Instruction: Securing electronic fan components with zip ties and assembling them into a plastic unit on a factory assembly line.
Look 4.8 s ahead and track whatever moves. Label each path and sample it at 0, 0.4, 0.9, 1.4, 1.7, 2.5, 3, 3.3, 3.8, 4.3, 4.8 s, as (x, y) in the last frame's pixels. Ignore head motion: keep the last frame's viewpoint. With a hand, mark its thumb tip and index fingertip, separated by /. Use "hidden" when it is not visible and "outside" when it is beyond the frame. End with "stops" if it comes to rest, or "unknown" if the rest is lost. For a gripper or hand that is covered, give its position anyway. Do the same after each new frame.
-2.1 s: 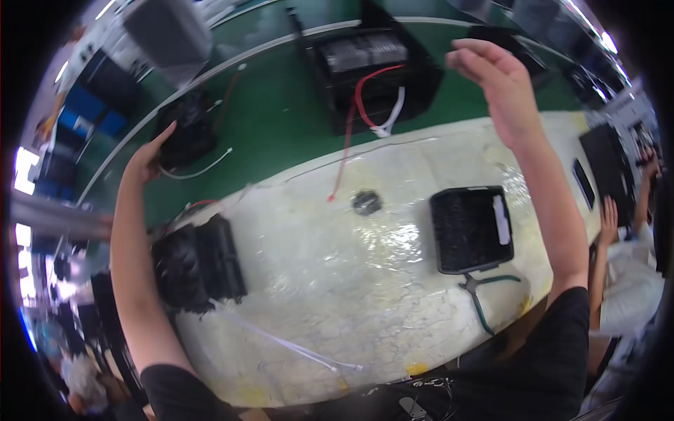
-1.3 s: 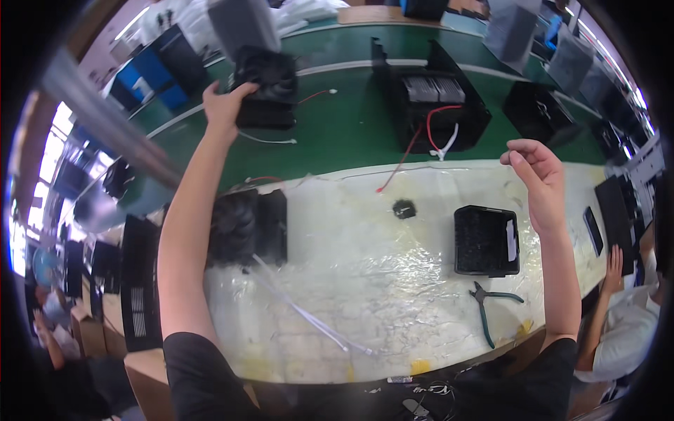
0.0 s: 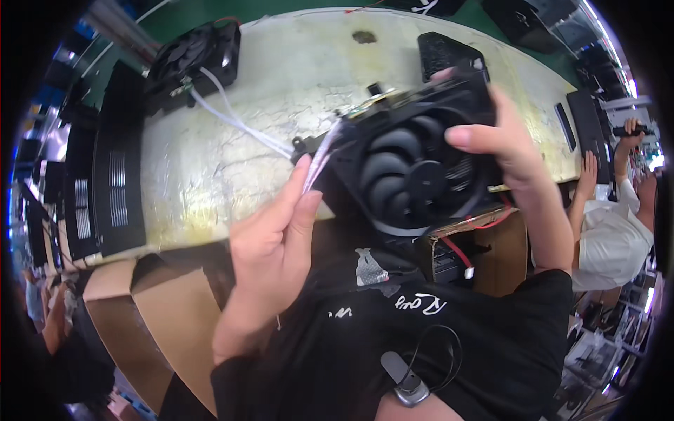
black fan and heatsink module: (411, 163) (344, 127) (348, 133) (349, 133) (358, 132) (366, 131) (371, 130) (365, 140) (354, 146) (355, 140) (360, 133)
black zip tie: hidden hidden hidden hidden (484, 41) (296, 76) (302, 76) (285, 98) (297, 128) (287, 140) (304, 144)
left hand: (311, 200)/(304, 162) (289, 128)/(285, 115) (288, 134)/(283, 117) (289, 140)/(285, 122) (288, 149)/(286, 126) unknown
right hand: (453, 135)/(437, 83) (382, 94)/(377, 95) (456, 50)/(453, 39) (463, 56)/(459, 45) (493, 43)/(488, 36) (289, 55)/(292, 57) (292, 55)/(296, 57) (297, 101)/(293, 90) (311, 125)/(302, 105) (318, 119)/(301, 114) (323, 120)/(311, 116)

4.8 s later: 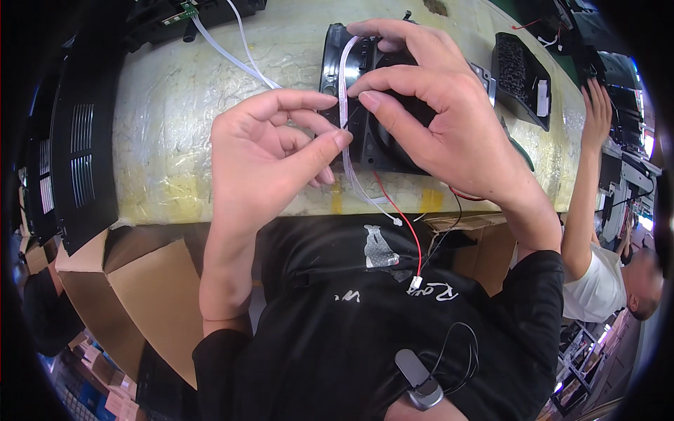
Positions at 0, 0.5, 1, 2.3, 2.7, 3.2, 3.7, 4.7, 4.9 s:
black fan and heatsink module: (400, 112) (402, 110) (405, 105) (403, 111) (394, 105) (393, 92) (421, 106) (403, 93) (405, 91)
green-handled cutting pliers: (518, 151) (518, 151) (518, 151) (465, 146) (398, 106) (392, 112) (532, 150) (509, 157) (509, 157)
black zip tie: (345, 122) (352, 112) (355, 112) (300, 103) (309, 96) (310, 94) hidden hidden hidden
left hand: (341, 135)/(332, 103) (348, 128)/(334, 100) (340, 117)/(344, 104) (307, 109)/(305, 99) (321, 106)/(320, 101) (324, 103)/(321, 99) (170, 246)/(166, 237) (96, 264)/(78, 260) unknown
right hand: (379, 97)/(364, 88) (379, 100)/(367, 90) (376, 122)/(383, 110) (492, 169)/(476, 114) (463, 135)/(417, 85) (445, 138)/(408, 94) (522, 169)/(531, 130) (413, 173)/(399, 109) (412, 156)/(393, 92)

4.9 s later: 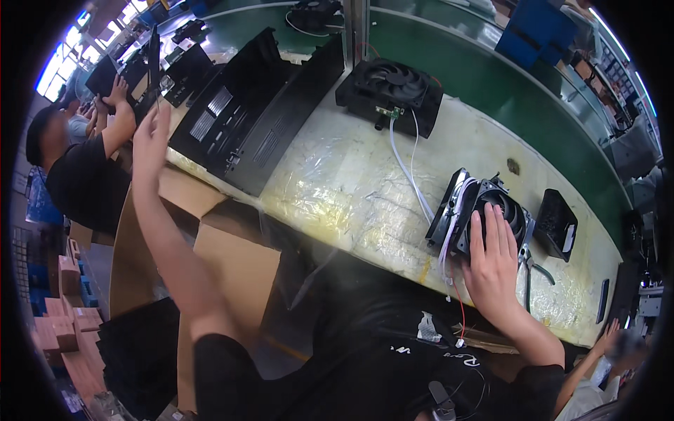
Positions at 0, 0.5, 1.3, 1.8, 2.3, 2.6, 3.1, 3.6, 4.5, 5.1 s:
black fan and heatsink module: (482, 219) (500, 233) (546, 302) (561, 343) (543, 340) (504, 332) (508, 299) (495, 287) (487, 264) (495, 260)
black plastic housing shell: (251, 111) (255, 105) (257, 111) (486, 224) (481, 236) (478, 216) (484, 214) (479, 214) (467, 215) (483, 220)
left hand: (167, 104)/(166, 110) (190, 97)/(205, 106) (142, 106)/(172, 89) (431, 151)/(446, 163) (450, 187)/(444, 186) (464, 197)/(447, 184) (468, 236)/(447, 197) (455, 239)/(438, 204) (436, 182)/(458, 192) (442, 235)/(433, 217)
right hand: (477, 259)/(480, 212) (516, 275)/(537, 233) (536, 328)/(537, 300) (558, 345)/(558, 319) (547, 368)/(541, 333) (539, 366)/(531, 324) (531, 325)/(520, 294) (515, 326)/(503, 292) (490, 327)/(482, 299) (563, 337)/(556, 326)

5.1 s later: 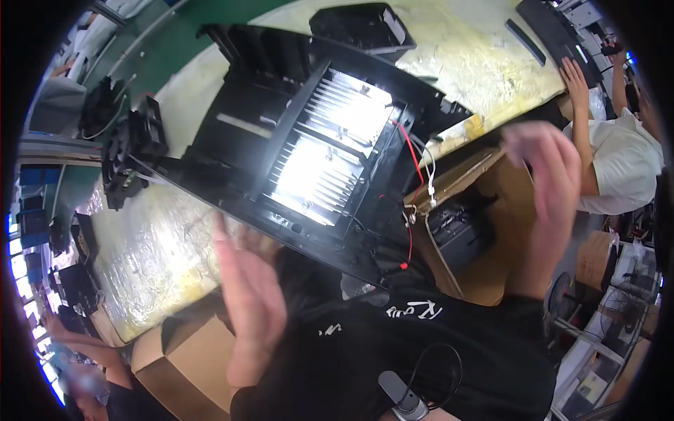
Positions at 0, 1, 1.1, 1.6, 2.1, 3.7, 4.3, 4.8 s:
black fan and heatsink module: (329, 153) outside outside outside outside hidden hidden hidden
black fan and heatsink module: (98, 105) (98, 105) (98, 105) (110, 91) (112, 89) hidden (286, 196) (271, 158)
black plastic housing shell: (274, 137) outside outside outside outside hidden hidden hidden
left hand: (215, 233)/(230, 198) outside outside (129, 56)/(106, 83) (110, 88)/(114, 103) unknown
right hand: (520, 134)/(498, 129) outside outside outside outside unknown

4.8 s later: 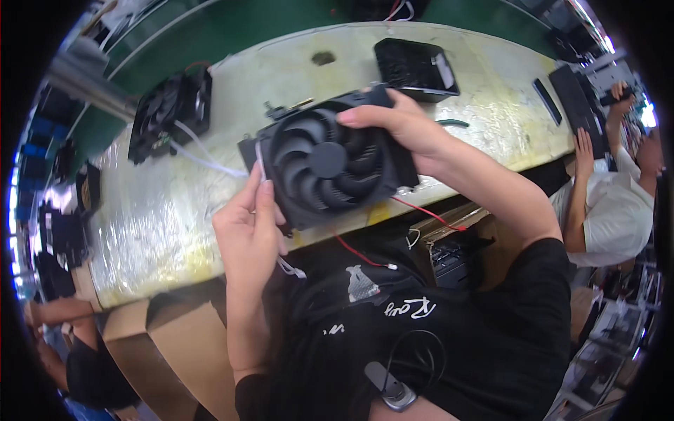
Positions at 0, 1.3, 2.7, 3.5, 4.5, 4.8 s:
black fan and heatsink module: (330, 160) (324, 147) (327, 149) hidden (319, 168) (317, 146)
black zip tie: hidden hidden (269, 123) (270, 117) (265, 163) (273, 185)
right hand: (345, 119)/(349, 103) (429, 51)/(426, 46) (268, 105)/(262, 99) (265, 100)/(260, 95) (279, 154)/(279, 149) (289, 178)/(279, 175)

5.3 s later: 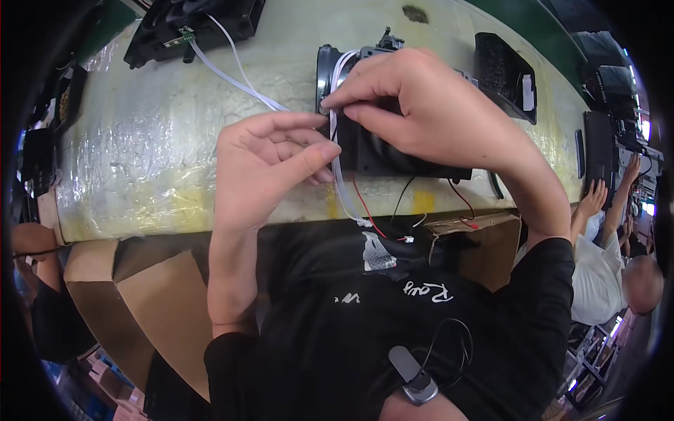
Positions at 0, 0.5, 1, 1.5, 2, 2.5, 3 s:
black fan and heatsink module: (392, 118) (397, 125) (394, 131) (391, 118) (358, 122) (362, 123) (378, 128)
green-handled cutting pliers: (495, 184) (495, 184) (495, 184) (495, 184) (495, 184) (486, 153) (421, 167)
black zip tie: (334, 128) (338, 128) (339, 129) (341, 136) (344, 133) (306, 138) (297, 141)
left hand: (328, 147)/(322, 119) (332, 140)/(321, 124) (342, 138)/(317, 92) (333, 146)/(337, 124) (317, 144)/(322, 124) (309, 137)/(310, 127) (308, 146)/(305, 135)
right hand: (357, 111)/(339, 101) (363, 116)/(340, 108) (362, 125)/(349, 124) (360, 139)/(368, 124) (402, 179)/(388, 152) (479, 162)/(492, 136) (468, 178)/(439, 134)

